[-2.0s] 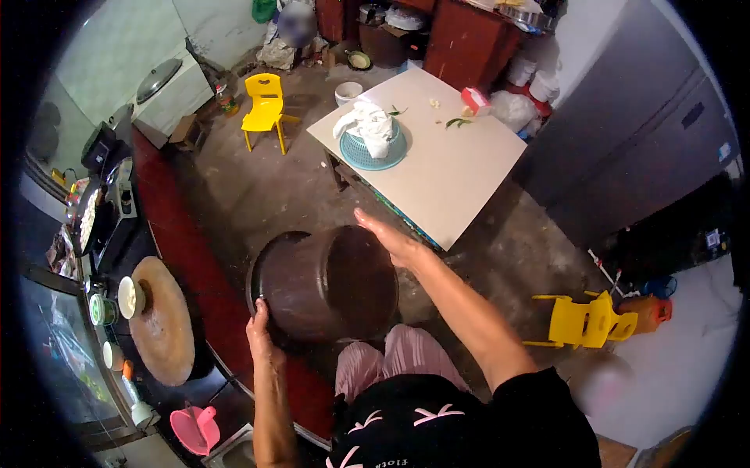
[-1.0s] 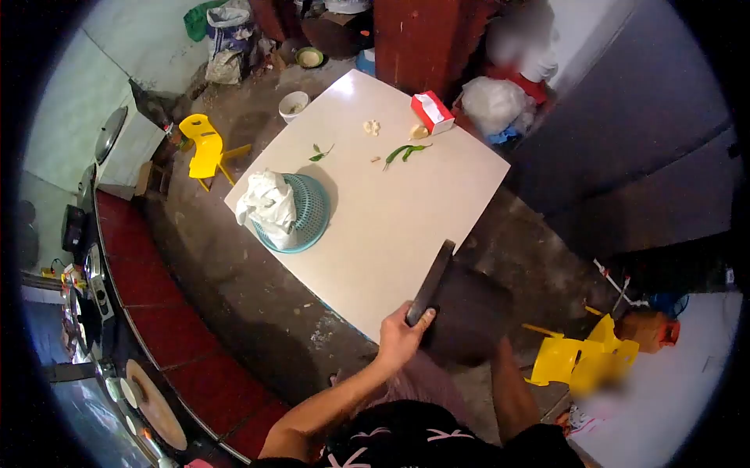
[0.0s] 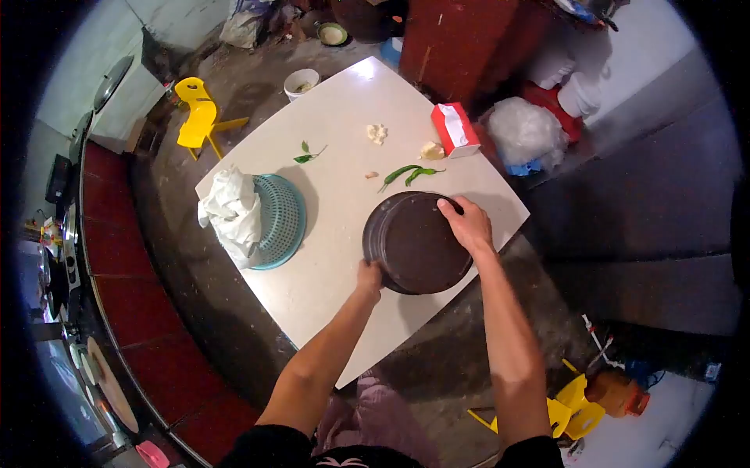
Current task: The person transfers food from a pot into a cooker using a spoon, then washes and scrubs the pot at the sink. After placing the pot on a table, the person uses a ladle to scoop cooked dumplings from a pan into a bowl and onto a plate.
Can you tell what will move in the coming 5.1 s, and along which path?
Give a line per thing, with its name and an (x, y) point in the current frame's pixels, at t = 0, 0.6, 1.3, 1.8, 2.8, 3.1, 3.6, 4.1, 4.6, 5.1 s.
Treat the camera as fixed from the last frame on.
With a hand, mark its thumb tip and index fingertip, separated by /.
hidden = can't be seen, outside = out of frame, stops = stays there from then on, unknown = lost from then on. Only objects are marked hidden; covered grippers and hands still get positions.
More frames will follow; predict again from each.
tan cloth: hidden hidden outside outside (238, 447) (288, 400) (328, 276) (331, 259) (386, 313) (322, 290)
left hand: (377, 258)/(376, 257) (370, 244)/(380, 248) (268, 381)/(277, 386) outside outside (252, 445)/(250, 434) (316, 318)/(302, 291) (336, 273)/(326, 247) (401, 338)/(407, 315) (317, 309)/(306, 285)
right hand: (443, 201)/(453, 199) (440, 196)/(448, 195) (387, 225)/(387, 200) (214, 419)/(211, 415) (218, 446)/(210, 440) (302, 411)/(302, 401) (335, 299)/(339, 275) (331, 252)/(332, 233) (406, 322)/(414, 305) (328, 298)/(326, 277)

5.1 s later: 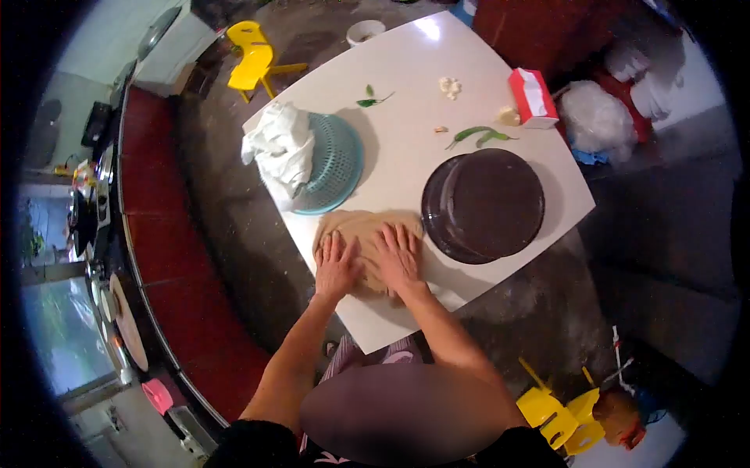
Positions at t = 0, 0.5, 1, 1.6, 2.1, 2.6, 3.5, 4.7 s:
tan cloth: (368, 246) (392, 335) (261, 451) outside outside outside stops
white bowl of dumplings: (109, 304) (109, 304) (109, 304) (109, 304) (109, 304) (109, 304) (109, 304) (73, 270)
metal ladle: hidden hidden hidden hidden hidden hidden (55, 239) (51, 223)
left hand: (360, 265)/(352, 238) (356, 368)/(351, 357) outside outside outside (232, 465)/(236, 464) (117, 335)/(123, 332) (70, 274)/(74, 283)
right hand: (375, 255)/(377, 232) (393, 353)/(386, 343) outside outside outside (305, 375)/(303, 372) (138, 248)/(139, 244) (70, 200)/(67, 205)

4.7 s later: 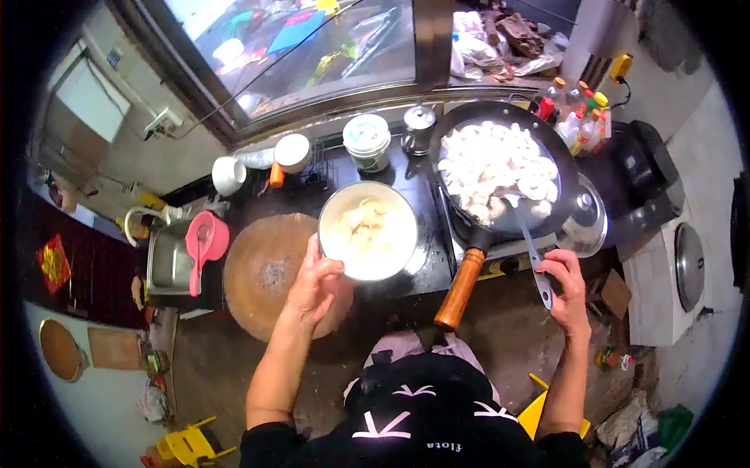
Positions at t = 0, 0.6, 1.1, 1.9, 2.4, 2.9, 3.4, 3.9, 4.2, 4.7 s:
white bowl of dumplings: (368, 230) (447, 172) (478, 168) (490, 156) (497, 137) (448, 166) (422, 181) (412, 189) stops
metal ladle: (531, 248) (593, 222) (616, 208) (517, 234) (513, 222) (623, 208) (579, 225) (553, 223) (549, 226) (535, 225)
left hand: (339, 264)/(334, 225) (427, 197)/(428, 181) (466, 181)/(464, 182) (499, 164)/(482, 168) (507, 144)/(491, 146) (428, 188)/(439, 177) (398, 208)/(404, 192) (388, 215)/(395, 200) stops
right hand: (544, 283)/(544, 265) (575, 281)/(578, 263) (589, 288)/(597, 281) (496, 294)/(505, 288) (493, 285)/(504, 278) (600, 278)/(599, 277) (567, 283)/(569, 276) (568, 266)/(566, 262) (580, 263)/(578, 259) (548, 268)/(545, 265)

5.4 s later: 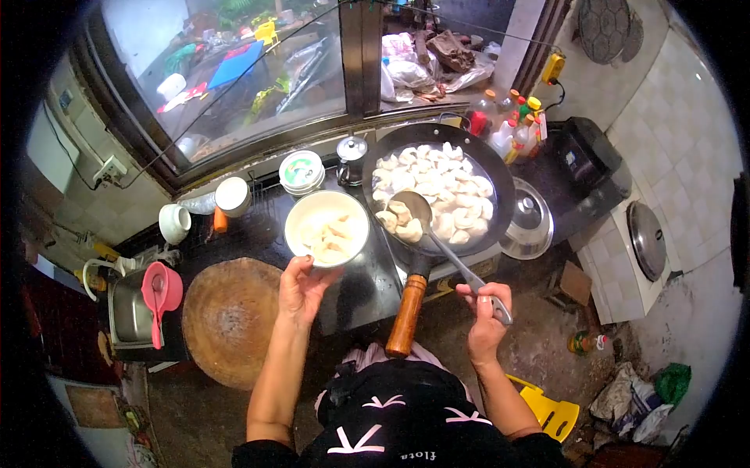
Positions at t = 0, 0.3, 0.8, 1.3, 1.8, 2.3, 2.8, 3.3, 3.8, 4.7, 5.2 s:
white bowl of dumplings: (327, 228) (330, 228) (323, 226) (344, 216) (386, 211) (361, 225) (341, 228) (337, 230) stops
metal ladle: (448, 254) (447, 243) (448, 223) (476, 213) (466, 225) (497, 217) (473, 245) (458, 252) (450, 249) (451, 236) (458, 245)
left hand: (307, 258)/(316, 243) (310, 256)/(320, 243) (305, 254)/(313, 245) (323, 243)/(329, 234) (362, 237)/(369, 227) (336, 254)/(350, 233) (316, 260)/(327, 238) (312, 262)/(323, 242) stops
right hand: (483, 294)/(482, 290) (498, 267)/(495, 262) (509, 243)/(504, 238) (540, 239)/(534, 234) (520, 265)/(520, 261) (535, 285)/(534, 285) (497, 292)/(495, 286) (489, 297)/(487, 293) (490, 286)/(488, 281) (506, 262)/(504, 258) (506, 275)/(503, 270)

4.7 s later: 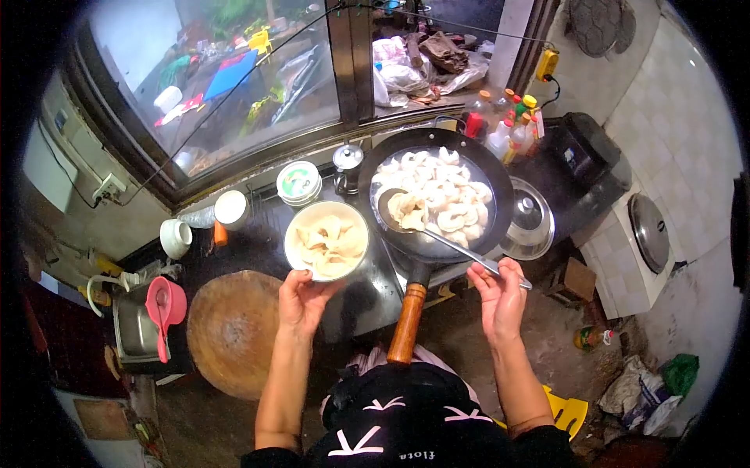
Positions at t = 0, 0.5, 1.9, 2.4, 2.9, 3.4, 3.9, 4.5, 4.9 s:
white bowl of dumplings: (326, 241) (330, 242) (360, 238) (345, 251) (333, 254) (332, 258) (333, 255) (337, 255) (342, 254)
metal ladle: (449, 243) (456, 252) (426, 265) (477, 238) (450, 247) (445, 254) (447, 272) (457, 248) (470, 242)
left hand: (306, 272)/(316, 251) (309, 275)/(317, 257) (339, 269)/(348, 252) (322, 283)/(335, 260) (311, 288)/(322, 265) (311, 291)/(322, 267) (311, 287)/(322, 264) (315, 285)/(323, 267) (320, 285)/(328, 264)
right hand: (506, 267)/(503, 263) (505, 280)/(503, 276) (490, 312)/(489, 310) (518, 295)/(517, 294) (481, 285)/(477, 281) (477, 292)/(474, 289) (478, 320)/(474, 317) (518, 271)/(515, 265) (525, 276)/(523, 271)

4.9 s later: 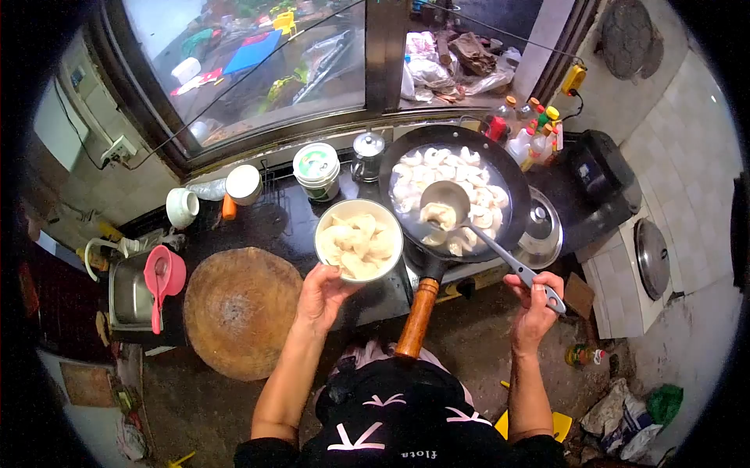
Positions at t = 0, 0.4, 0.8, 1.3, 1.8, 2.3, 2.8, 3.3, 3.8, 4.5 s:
white bowl of dumplings: (359, 241) (363, 239) (385, 241) (384, 246) (373, 247) (362, 246) (351, 248) stops
metal ladle: (490, 243) (491, 256) (476, 245) (512, 239) (497, 244) (484, 245) (463, 254) (454, 236) (458, 226) (460, 240)
left hand: (334, 270)/(343, 250) (340, 268)/(349, 249) (357, 266)/(367, 250) (355, 270)/(369, 251) (344, 275)/(355, 254) (335, 274)/(346, 253) (326, 275)/(338, 256) stops
right hand: (539, 283)/(538, 278) (545, 285)/(543, 280) (536, 302)/(535, 298) (534, 289)/(534, 283) (536, 270)/(534, 266) (527, 268)/(523, 264) (495, 303)/(492, 299) (482, 264)/(476, 262) (494, 251)/(490, 249) (514, 270)/(512, 264)

